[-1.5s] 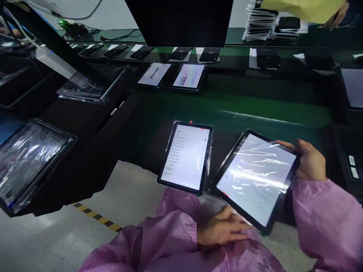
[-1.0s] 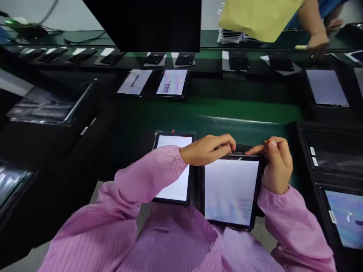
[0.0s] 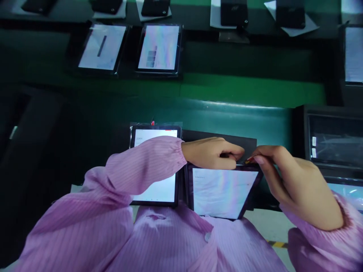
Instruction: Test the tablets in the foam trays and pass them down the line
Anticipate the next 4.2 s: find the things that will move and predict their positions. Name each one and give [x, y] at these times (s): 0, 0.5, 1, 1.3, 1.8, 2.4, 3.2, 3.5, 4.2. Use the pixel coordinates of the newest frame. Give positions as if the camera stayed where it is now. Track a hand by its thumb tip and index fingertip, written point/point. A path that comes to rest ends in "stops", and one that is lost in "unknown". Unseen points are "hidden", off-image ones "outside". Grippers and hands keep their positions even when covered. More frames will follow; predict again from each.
small orange test SIM card: [250, 160] [218, 160] hidden hidden hidden [237, 133] hidden hidden hidden
left hand: [233, 163]/[226, 161] [216, 158]/[207, 160] [217, 154]/[207, 157] [218, 154]/[208, 156] [219, 151]/[209, 153] [218, 146]/[211, 149] [161, 143]/[173, 131] [142, 205]/[116, 166] [149, 210]/[123, 174]
right hand: [258, 162]/[253, 159] [220, 158]/[222, 159] [218, 162]/[226, 168] [220, 163]/[225, 166] [218, 158]/[225, 163] [240, 130]/[246, 132] [169, 120]/[175, 117] [145, 126]/[153, 124] [144, 125]/[151, 123]

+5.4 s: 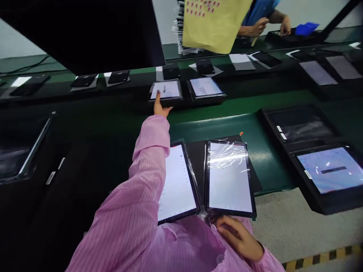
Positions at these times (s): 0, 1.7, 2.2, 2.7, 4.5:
film-covered tablet with mostly blank white screen: [229, 178] [203, 102] [203, 102] [216, 96] [228, 100]
film-covered tablet showing a keyboard and dark bar: hidden [163, 152] [166, 164] [176, 165] hidden
film-covered tablet showing gray thumbnails: [205, 88] [205, 88] [221, 83] hidden [218, 154]

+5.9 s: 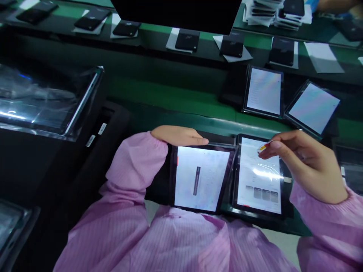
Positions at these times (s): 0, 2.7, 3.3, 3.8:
film-covered tablet showing a keyboard and dark bar: [200, 179] hidden [259, 218] [259, 213]
film-covered tablet showing gray thumbnails: [260, 175] hidden [199, 189] [192, 189]
black foam tray: [231, 185] hidden [236, 210] [228, 203]
small red test SIM card: [263, 149] hidden [315, 219] [298, 173]
right hand: [273, 147]/[270, 148] outside [331, 227]/[315, 218] [299, 167]/[295, 169]

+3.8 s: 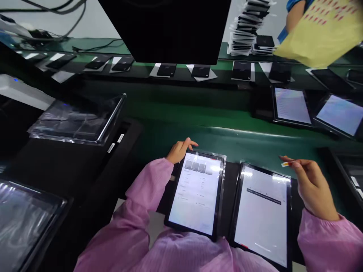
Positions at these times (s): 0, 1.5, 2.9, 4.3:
film-covered tablet showing gray thumbnails: [196, 193] [192, 184] [187, 188] [195, 188]
small red test SIM card: [286, 164] [226, 151] [201, 151] [195, 146]
left hand: [189, 137]/[197, 147] [185, 146]/[192, 146] [177, 148]/[173, 149] [188, 139]/[188, 142]
right hand: [284, 157]/[284, 162] [216, 139]/[218, 147] [187, 144]/[191, 147] [254, 134]/[252, 136]

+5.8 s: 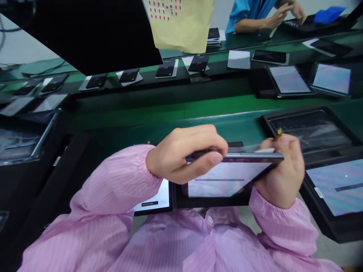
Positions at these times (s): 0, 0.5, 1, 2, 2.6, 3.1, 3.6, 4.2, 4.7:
film-covered tablet showing a keyboard and dark bar: [227, 175] [227, 176] [223, 174] [223, 180] [215, 176] [212, 169] [220, 172] [206, 177] [206, 177]
small orange test SIM card: [280, 133] [286, 141] [295, 154] [235, 149] [220, 149] [219, 135] [207, 126] [199, 140] [199, 140]
left hand: [220, 153]/[225, 161] [219, 132]/[229, 132] [234, 171]/[229, 173] [249, 161]/[220, 152] [218, 147]/[198, 151] [191, 122]/[195, 129] [181, 132]/[191, 130] [148, 159]/[152, 146] [154, 183]/[157, 183]

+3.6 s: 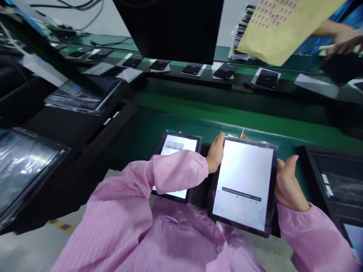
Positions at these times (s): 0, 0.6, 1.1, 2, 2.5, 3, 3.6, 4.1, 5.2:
film-covered tablet showing a keyboard and dark bar: [244, 184] [226, 184] stops
small orange test SIM card: [243, 135] [227, 146] [227, 146] [227, 146] [227, 146] [227, 146] [227, 146] [227, 146] hidden
left hand: [221, 132]/[228, 134] [179, 146]/[184, 136] [180, 170]/[181, 171] [164, 144]/[173, 139] [178, 144]/[183, 136] [159, 148]/[166, 142] [164, 145]/[171, 137] [166, 147]/[173, 140] [215, 147]/[217, 141]
right hand: [294, 157]/[262, 156] [241, 166]/[243, 151] [247, 191]/[239, 174] [223, 161]/[218, 148] [223, 162]/[218, 148] [223, 158]/[216, 139] [206, 146]/[199, 134] [234, 133]/[238, 136] [224, 141]/[228, 147]

